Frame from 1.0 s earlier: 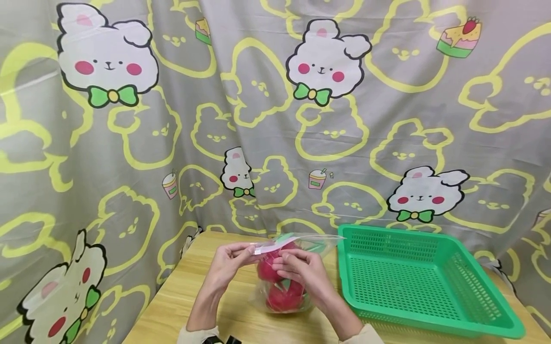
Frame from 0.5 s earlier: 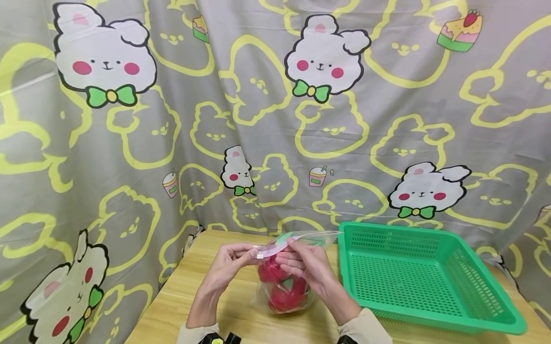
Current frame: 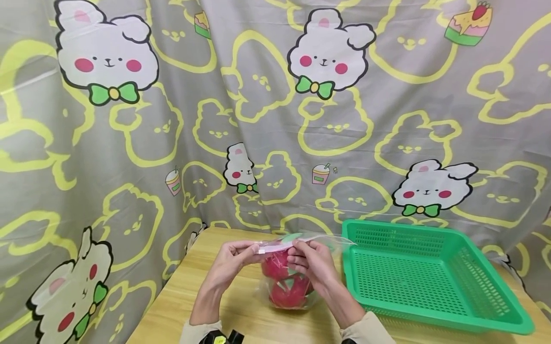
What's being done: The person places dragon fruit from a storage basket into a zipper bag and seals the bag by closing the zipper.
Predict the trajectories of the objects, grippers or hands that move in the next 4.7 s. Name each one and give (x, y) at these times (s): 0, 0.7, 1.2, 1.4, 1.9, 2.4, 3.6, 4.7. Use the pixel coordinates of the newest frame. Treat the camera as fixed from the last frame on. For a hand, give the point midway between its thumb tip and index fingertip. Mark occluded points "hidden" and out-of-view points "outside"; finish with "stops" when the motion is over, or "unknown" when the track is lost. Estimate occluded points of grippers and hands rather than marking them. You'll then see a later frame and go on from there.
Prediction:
right hand: (293, 244) (273, 255) (264, 257) (262, 255) (260, 252) (264, 250) (288, 241) (291, 244)

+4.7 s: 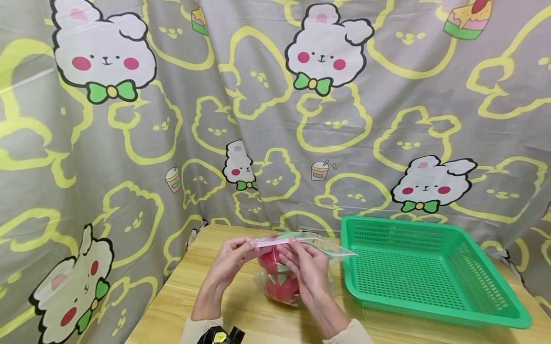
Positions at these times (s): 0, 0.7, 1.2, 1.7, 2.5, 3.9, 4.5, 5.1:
clear zipper bag with dragon fruit: (287, 269) (288, 269) (287, 268) (291, 268) (293, 270) (292, 289) (296, 270) (294, 263)
left hand: (258, 247) (253, 246) (250, 244) (248, 246) (245, 248) (251, 247) (266, 226) (266, 223)
right hand: (289, 241) (299, 240) (311, 243) (326, 247) (345, 250) (350, 259) (344, 234) (335, 233)

